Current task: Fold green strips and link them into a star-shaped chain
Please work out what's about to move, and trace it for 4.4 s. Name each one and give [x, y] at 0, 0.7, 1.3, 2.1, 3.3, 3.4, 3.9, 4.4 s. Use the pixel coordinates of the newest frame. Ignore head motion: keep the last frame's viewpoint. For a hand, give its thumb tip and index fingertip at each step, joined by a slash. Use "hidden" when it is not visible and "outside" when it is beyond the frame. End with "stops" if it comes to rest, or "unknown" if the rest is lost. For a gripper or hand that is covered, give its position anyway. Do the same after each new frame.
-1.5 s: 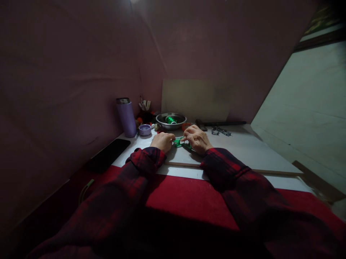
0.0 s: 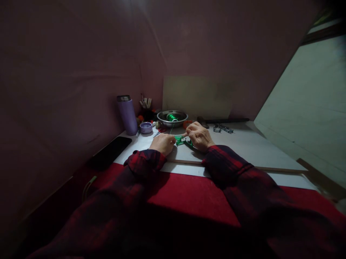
left hand: [172, 142]/[175, 143] [176, 143]/[177, 142] [174, 138]/[176, 139] [171, 145]/[177, 143] [171, 146]/[172, 145] [172, 145]/[172, 146] [178, 144]/[176, 147] [180, 146]/[179, 148]
right hand: [187, 130]/[182, 137] [187, 130]/[183, 137] [187, 130]/[182, 137] [183, 138]/[179, 143] [185, 134]/[180, 135] [183, 137]/[176, 132] [178, 141]/[174, 142] [191, 133]/[193, 140]

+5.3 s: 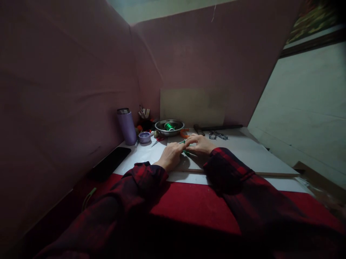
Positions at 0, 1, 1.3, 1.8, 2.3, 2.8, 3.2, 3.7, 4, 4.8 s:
left hand: [180, 151]/[184, 151] [177, 150]/[183, 149] [177, 151]/[184, 150] [178, 153]/[184, 152] [177, 151]/[184, 150] [177, 150]/[183, 149] [168, 148]/[175, 147] [174, 150]/[174, 151] [173, 151]/[174, 152] [176, 154]/[174, 152]

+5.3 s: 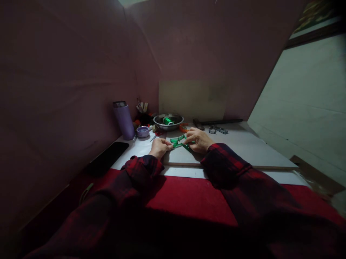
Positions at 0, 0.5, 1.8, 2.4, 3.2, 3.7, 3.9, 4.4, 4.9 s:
left hand: [175, 148]/[172, 146] [175, 148]/[172, 146] [177, 145]/[183, 144] [178, 147]/[187, 145] [180, 149]/[188, 148] stops
right hand: [188, 143]/[183, 145] [188, 143]/[183, 146] [193, 143]/[193, 146] [193, 146]/[191, 149] [196, 146]/[194, 149] [190, 144]/[187, 147] [194, 148]/[190, 150] [191, 147]/[192, 151] [190, 148]/[192, 150]

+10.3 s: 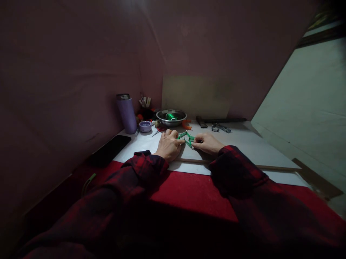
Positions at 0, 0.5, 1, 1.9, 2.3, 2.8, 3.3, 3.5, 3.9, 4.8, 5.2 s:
left hand: [181, 143]/[185, 144] [181, 144]/[185, 144] [181, 144]/[185, 144] [179, 139]/[182, 138] [185, 135]/[188, 136] [185, 136]/[188, 135] [181, 131]/[186, 129] [176, 135]/[183, 134] [180, 139]/[183, 139] [180, 139]/[184, 138] [184, 145]/[183, 146]

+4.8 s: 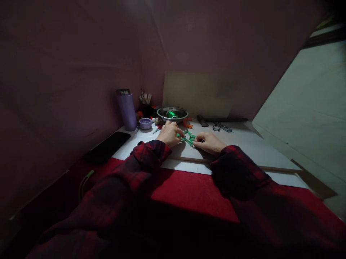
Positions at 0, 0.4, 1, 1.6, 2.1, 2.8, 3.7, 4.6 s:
left hand: [181, 137]/[184, 137] [185, 143]/[184, 144] stops

